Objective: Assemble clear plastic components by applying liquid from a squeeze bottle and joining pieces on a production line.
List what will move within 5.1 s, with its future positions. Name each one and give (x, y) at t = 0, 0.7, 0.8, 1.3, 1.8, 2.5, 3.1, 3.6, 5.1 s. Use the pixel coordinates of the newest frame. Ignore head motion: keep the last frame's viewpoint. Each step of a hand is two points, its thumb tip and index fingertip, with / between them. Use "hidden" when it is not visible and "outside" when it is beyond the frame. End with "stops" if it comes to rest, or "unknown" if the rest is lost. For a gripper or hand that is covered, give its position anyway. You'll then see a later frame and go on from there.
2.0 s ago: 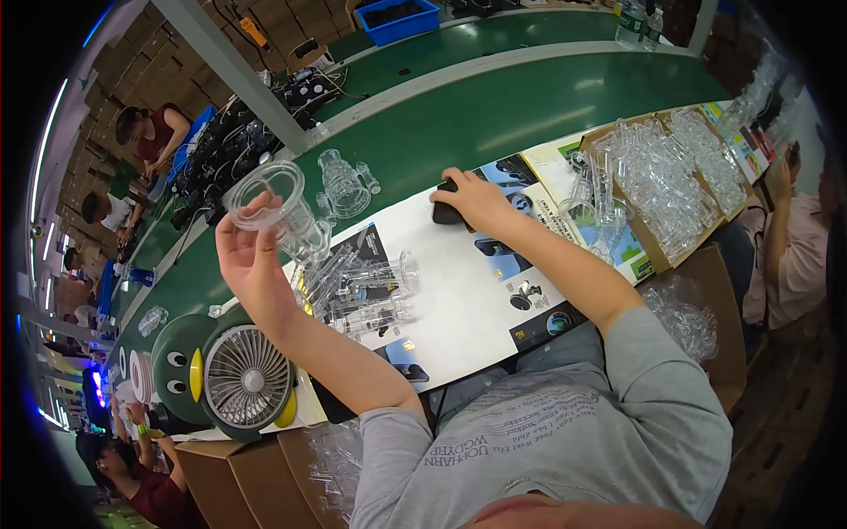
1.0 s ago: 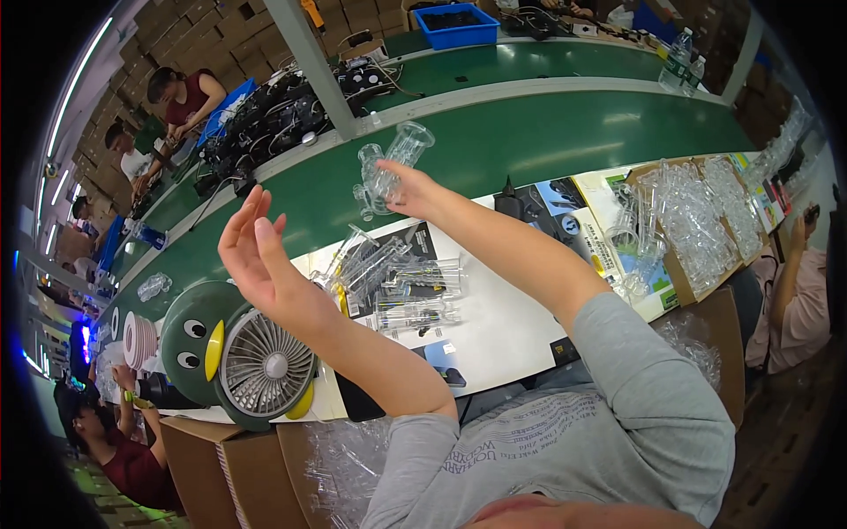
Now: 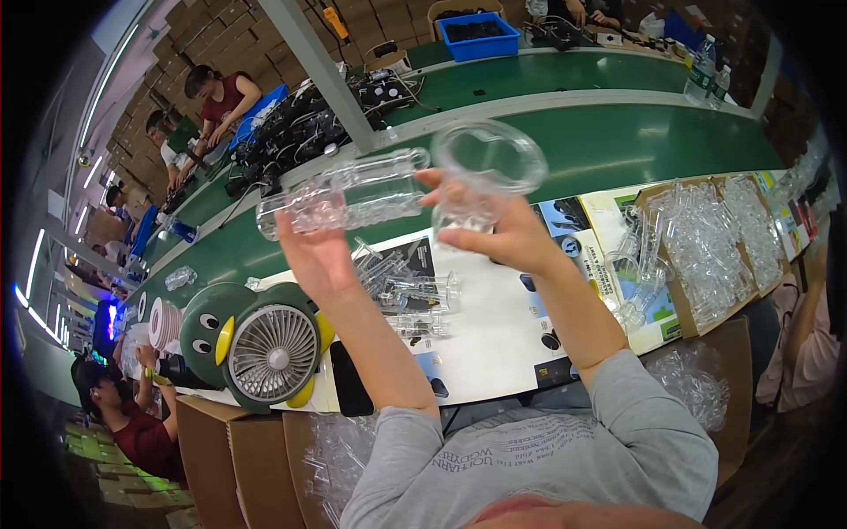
clear plastic figure legs with round rim: (480, 179) (457, 268) (456, 279) (450, 288) (447, 290) (442, 292) (427, 295) stops
clear plastic figure body with arms: (337, 196) (311, 277) (309, 282) (314, 290) (312, 293) (314, 296) (309, 308) (313, 306) (315, 297)
left hand: (277, 213)/(287, 195) (219, 309)/(223, 247) (221, 315)/(221, 251) (223, 326)/(219, 257) (219, 330)/(213, 257) (219, 342)/(212, 263) (217, 367)/(214, 271) (216, 352)/(226, 265) (233, 327)/(232, 247)
right hand: (445, 242)/(430, 199) (491, 299)/(447, 230) (490, 309)/(444, 244) (485, 316)/(438, 252) (482, 320)/(432, 257) (475, 322)/(427, 258) (450, 307)/(430, 263) (454, 302)/(435, 263) (449, 322)/(437, 273)

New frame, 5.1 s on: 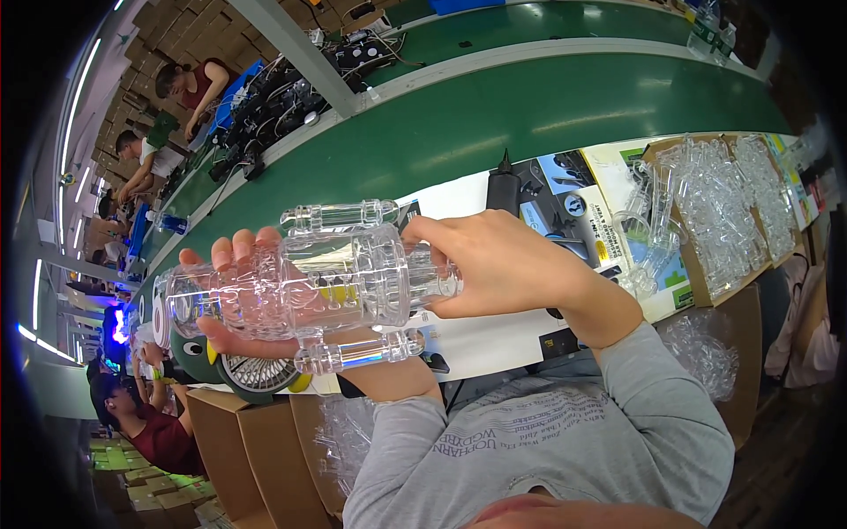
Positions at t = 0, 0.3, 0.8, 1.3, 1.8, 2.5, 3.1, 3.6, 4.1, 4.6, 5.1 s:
clear plastic figure legs with round rim: (418, 275) (418, 274) (413, 267) (419, 204) (424, 85) (498, 142) (595, 244) (626, 271) (588, 277) stops
clear plastic figure body with arms: (291, 287) (291, 286) (290, 280) (311, 198) (403, 114) (394, 143) (390, 130) (457, 87) (496, 176) (515, 185) (529, 192)
left hand: (203, 339)/(190, 254) (202, 341)/(188, 253) (202, 325)/(199, 247) (208, 270)/(207, 213) (196, 348)/(184, 344) (359, 129)/(354, 136) (373, 114)/(381, 122) (383, 79)/(407, 66) (467, 167)/(463, 105) (514, 195)/(492, 119) (532, 212)/(500, 124)
right hand: (439, 303)/(422, 248) (439, 300)/(422, 246) (432, 281)/(420, 233) (436, 224)/(426, 178) (433, 110)/(439, 82) (497, 174)/(507, 143) (588, 280)/(598, 235) (603, 320)/(623, 249) (575, 309)/(601, 251) (568, 305)/(595, 246) (576, 308)/(606, 250)

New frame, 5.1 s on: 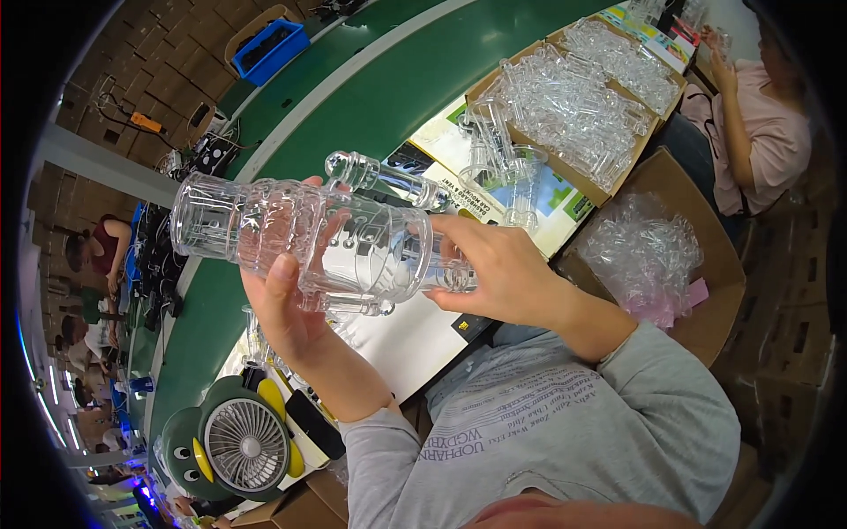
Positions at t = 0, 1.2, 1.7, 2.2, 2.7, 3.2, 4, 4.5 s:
clear plastic figure legs with round rim: (429, 259) (414, 319) (357, 379) (344, 355) (334, 335) (279, 196) (286, 186) (251, 209)
clear plastic figure body with arms: (294, 235) (291, 335) (112, 485) hidden (172, 397) (234, 228) (252, 222) (202, 254)
left hand: (289, 254)/(270, 188) (214, 428)/(172, 284) (260, 467)/(179, 362) (333, 463)/(204, 366) (201, 329)/(165, 271) (221, 515)/(205, 510) (219, 519)/(211, 520) (214, 512)/(206, 514)
right hand: (439, 290)/(430, 224) (424, 352)/(402, 300) (428, 371)/(395, 318) (420, 357)/(396, 314) (408, 311)/(378, 248) (324, 185)/(307, 155) (317, 173)/(297, 162) (338, 315)/(323, 288)

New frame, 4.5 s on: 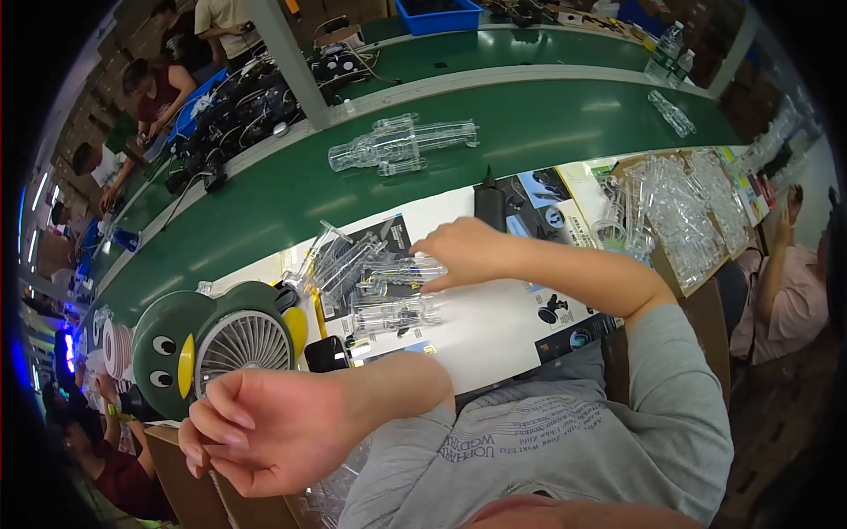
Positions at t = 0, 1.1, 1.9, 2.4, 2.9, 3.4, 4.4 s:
black squeeze bottle: (490, 206) (488, 214) (624, 120) (656, 151) (659, 160) (651, 156) (633, 147)
clear plastic figure legs with round rim: (408, 274) (379, 140) (457, 136) (571, 130) (586, 143) (598, 149) (604, 171)
left hand: (218, 470)/(200, 469) (376, 181)/(307, 138) (438, 169)/(399, 121) (488, 176)/(470, 129) (493, 183)/(474, 133) (497, 190)/(476, 134) (490, 213)/(489, 152)
right hand: (429, 283)/(422, 249) (499, 207)/(475, 198) (610, 119)/(607, 82) (651, 148)/(633, 107) (649, 158)/(628, 114) (646, 153)/(624, 111) (628, 140)/(605, 106)

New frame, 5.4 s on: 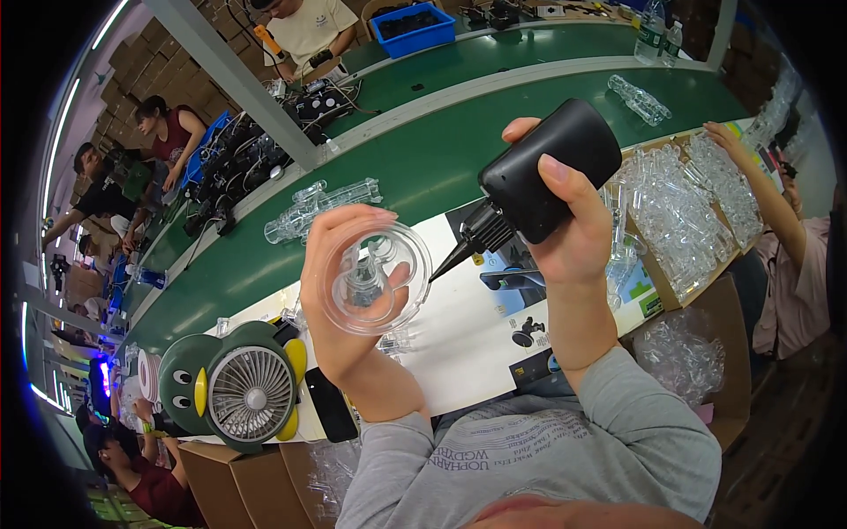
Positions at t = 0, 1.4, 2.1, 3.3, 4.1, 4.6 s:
black squeeze bottle: (544, 175) (563, 166) (569, 166) (562, 167) (569, 169) (569, 169)
left hand: (407, 272)/(385, 221) (417, 271)/(364, 222) (422, 281)/(360, 227) (392, 297)/(346, 227) (367, 288)/(347, 221) (362, 280)/(344, 216)
right hand: (547, 165)/(530, 124) (560, 155)/(547, 116) (567, 153)/(553, 116) (561, 156)/(540, 119) (566, 158)/(545, 120) (569, 159)/(544, 120)

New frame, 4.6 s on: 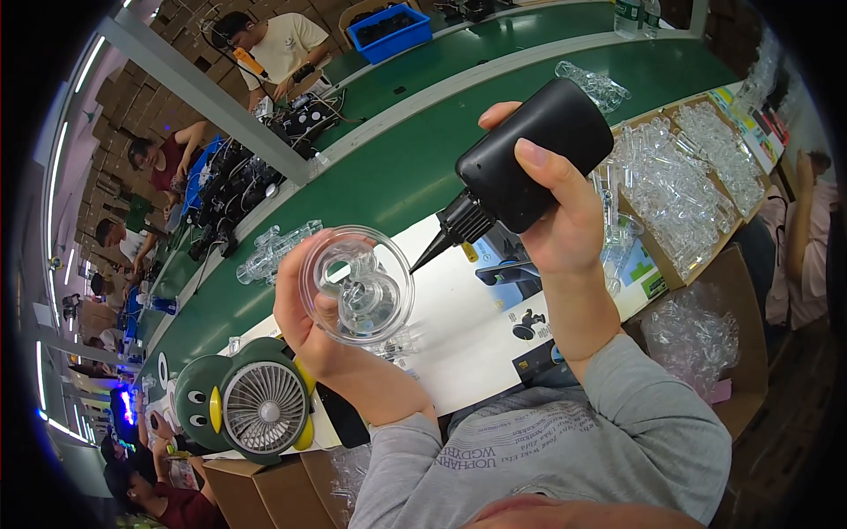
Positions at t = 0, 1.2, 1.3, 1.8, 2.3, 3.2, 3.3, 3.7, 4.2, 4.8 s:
black squeeze bottle: (529, 159) (535, 175) (535, 174) (539, 167) (545, 169) (521, 192) stops
clear plastic figure legs with round rim: (357, 286) (353, 283) (353, 285) (356, 289) (366, 307) (394, 358) (397, 363) (403, 367) (408, 371) (416, 374)
left hand: (335, 294)/(320, 233) (331, 297)/(316, 235) (331, 299)/(316, 236) (332, 298)/(325, 241) (341, 310)/(344, 254) (363, 354)/(394, 317) (365, 354)/(397, 320) (373, 362)/(408, 326) (382, 369)/(416, 333) (394, 369)/(425, 337)
right hand: (525, 149)/(499, 112) (529, 170)/(508, 115) (527, 168)/(508, 114) (532, 160)/(509, 115) (536, 166)/(519, 108) (512, 211)/(482, 157) (513, 212)/(482, 158) (513, 210)/(479, 157) (514, 213)/(480, 161) (513, 218)/(480, 165)

